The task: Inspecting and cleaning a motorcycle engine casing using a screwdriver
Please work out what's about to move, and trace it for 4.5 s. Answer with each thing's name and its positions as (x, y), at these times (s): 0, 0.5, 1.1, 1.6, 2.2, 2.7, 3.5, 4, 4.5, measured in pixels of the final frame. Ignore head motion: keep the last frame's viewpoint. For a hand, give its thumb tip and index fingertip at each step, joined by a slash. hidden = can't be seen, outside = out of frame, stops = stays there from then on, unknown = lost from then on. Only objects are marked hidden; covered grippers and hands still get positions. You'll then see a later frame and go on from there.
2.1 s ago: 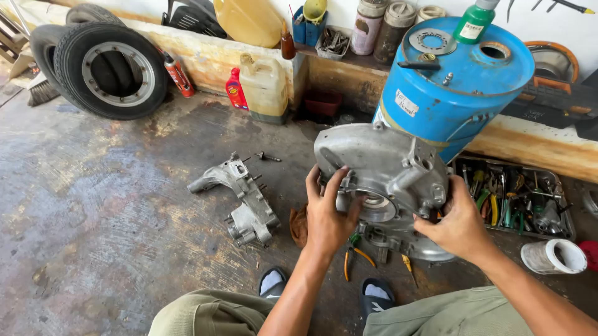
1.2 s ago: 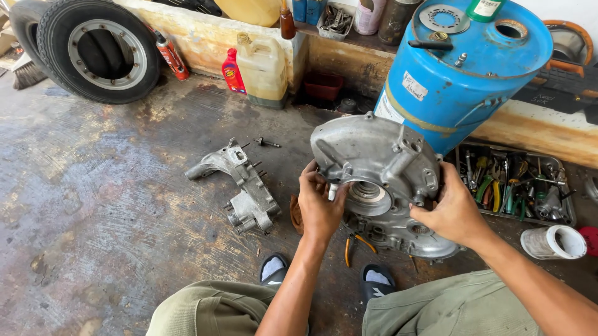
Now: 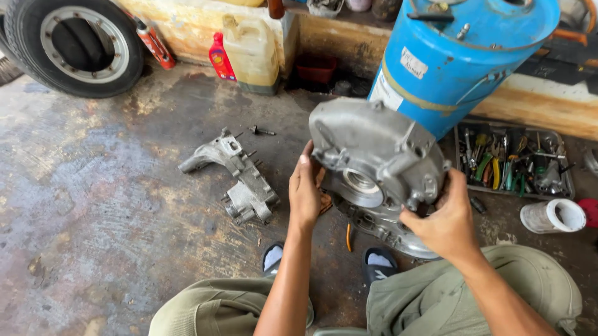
large silver engine casing half: (378, 175) (394, 176) (390, 173) (389, 179) (386, 188) (391, 195) (393, 207) stops
left hand: (305, 155)/(313, 141) (344, 182)/(328, 155) (354, 188)/(345, 161) (351, 185)/(344, 169) (354, 179)/(337, 174) (335, 171)/(328, 169) (328, 167)/(334, 165) (330, 167)/(337, 166) (333, 170)/(337, 166)
right hand: (399, 208)/(432, 168) (413, 212)/(446, 172) (407, 219)/(445, 180) (407, 217)/(445, 174) (399, 214)/(431, 171) (409, 211)/(428, 170) (427, 195)/(419, 171) stops

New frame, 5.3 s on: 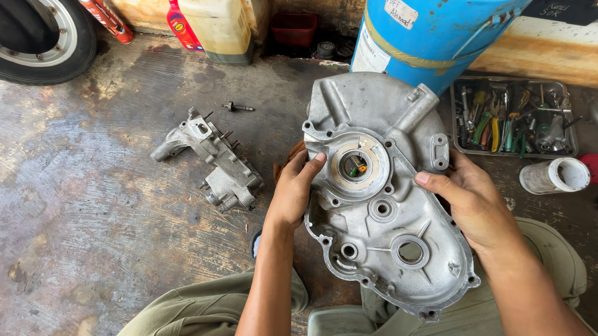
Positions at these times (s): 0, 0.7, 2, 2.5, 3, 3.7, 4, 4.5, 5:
large silver engine casing half: (385, 194) (386, 193) (388, 184) (387, 198) (386, 241) (368, 244) stops
left hand: (318, 159)/(318, 151) (321, 159)/(317, 150) (371, 181)/(351, 154) (304, 169)/(328, 161) (293, 226)/(325, 207) (284, 233)/(315, 213) (283, 234)/(312, 212) (281, 234)/(322, 220) (282, 236)/(313, 214)
right hand: (425, 183)/(417, 148) (427, 183)/(418, 147) (427, 189)/(435, 135) (437, 191)/(425, 142) (418, 227)/(433, 153) (376, 243)/(359, 214) (375, 249)/(355, 226) (374, 247)/(357, 216) (376, 248)/(354, 214)

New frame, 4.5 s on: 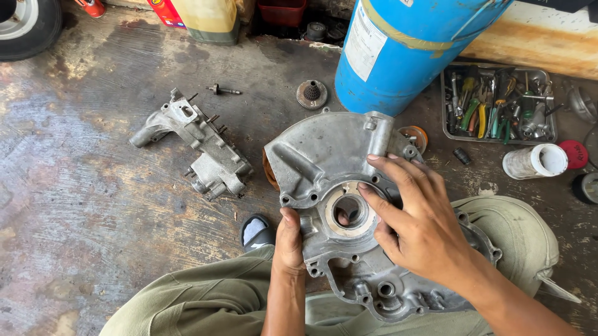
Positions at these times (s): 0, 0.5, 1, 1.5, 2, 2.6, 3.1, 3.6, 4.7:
large silver engine casing half: (369, 217) (369, 217) (369, 217) (369, 215) (365, 214) (287, 166) (291, 165) (305, 165) (365, 229)
yellow-handled screwdriver: hidden hidden hidden hidden hidden (397, 191) (397, 191) (385, 175) (452, 233)
left hand: (283, 211)/(321, 197) (283, 213)/(311, 192) (283, 214)/(310, 193) (281, 214)/(308, 193) (277, 210)/(313, 191) (253, 180)/(268, 188) (278, 167)/(281, 176) (298, 166)/(300, 178) (277, 212)/(309, 193)
right hand: (378, 219)/(362, 188) (380, 219)/(359, 186) (380, 219)/(363, 186) (375, 223)/(358, 200) (371, 218)/(357, 195) (375, 152)/(370, 148) (353, 171)/(354, 166) (388, 179)/(391, 182) (461, 231)/(507, 227)

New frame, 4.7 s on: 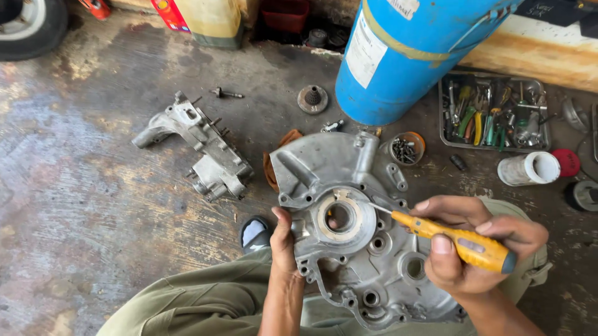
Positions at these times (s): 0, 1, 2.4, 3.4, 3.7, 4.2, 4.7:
yellow-handled screwdriver: (439, 235) (420, 239) (408, 230) (419, 234) (409, 230) (406, 225) (402, 229)
right hand: (445, 234)/(486, 232) (407, 237)/(452, 236) (405, 240)/(419, 234) (432, 252)/(432, 238) (421, 246)/(418, 228) (414, 237)/(413, 228) (412, 244)/(410, 227)

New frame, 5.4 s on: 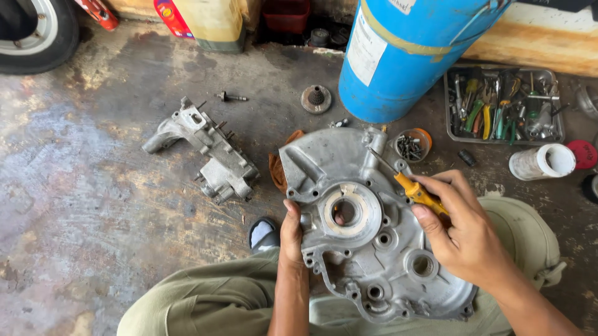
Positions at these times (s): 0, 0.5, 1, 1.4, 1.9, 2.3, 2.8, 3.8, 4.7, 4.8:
yellow-handled screwdriver: (413, 189) (395, 229) (413, 206) (419, 189) (414, 188) (410, 187) (429, 186) (405, 220) (430, 260) (427, 256)
left hand: (287, 204)/(310, 187) (286, 202)/(319, 191) (280, 212)/(305, 198) (282, 212)/(305, 200) (283, 213)/(305, 200) (280, 214)/(306, 198) (283, 215)/(306, 198) (285, 207)/(305, 191) (319, 227)/(319, 207) (319, 227)/(317, 204)
right hand: (417, 212)/(416, 179) (397, 224)/(372, 196) (395, 204)/(381, 175) (403, 198)/(418, 173) (400, 197)/(399, 176) (401, 195)/(400, 173) (433, 207)/(463, 166) (402, 227)/(437, 214) (436, 276)/(482, 274) (430, 275)/(474, 270)

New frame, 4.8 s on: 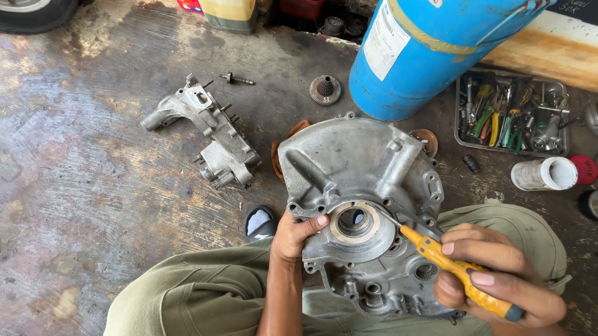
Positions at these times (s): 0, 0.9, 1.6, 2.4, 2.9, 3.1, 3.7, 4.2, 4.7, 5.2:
yellow-handled screwdriver: (444, 261) (427, 253) (416, 236) (404, 229) (411, 229) (425, 232) (415, 225) (395, 221) (417, 225) (423, 225)
left hand: (323, 223)/(321, 199) (321, 215)/(319, 193) (279, 197)/(313, 184) (280, 196)/(314, 181) (279, 196)/(311, 181) (281, 196)/(312, 183) (282, 195)/(312, 179) (287, 178)/(307, 170) (288, 184)/(308, 175) (289, 185)/(309, 177)
right hand: (444, 280)/(495, 279) (416, 261)/(461, 273) (419, 249)/(452, 247) (405, 245)/(439, 239) (409, 238)/(448, 238) (427, 241)/(471, 244) (405, 229)/(446, 209) (369, 218)/(371, 201) (382, 199)/(387, 203) (386, 196)/(393, 204)

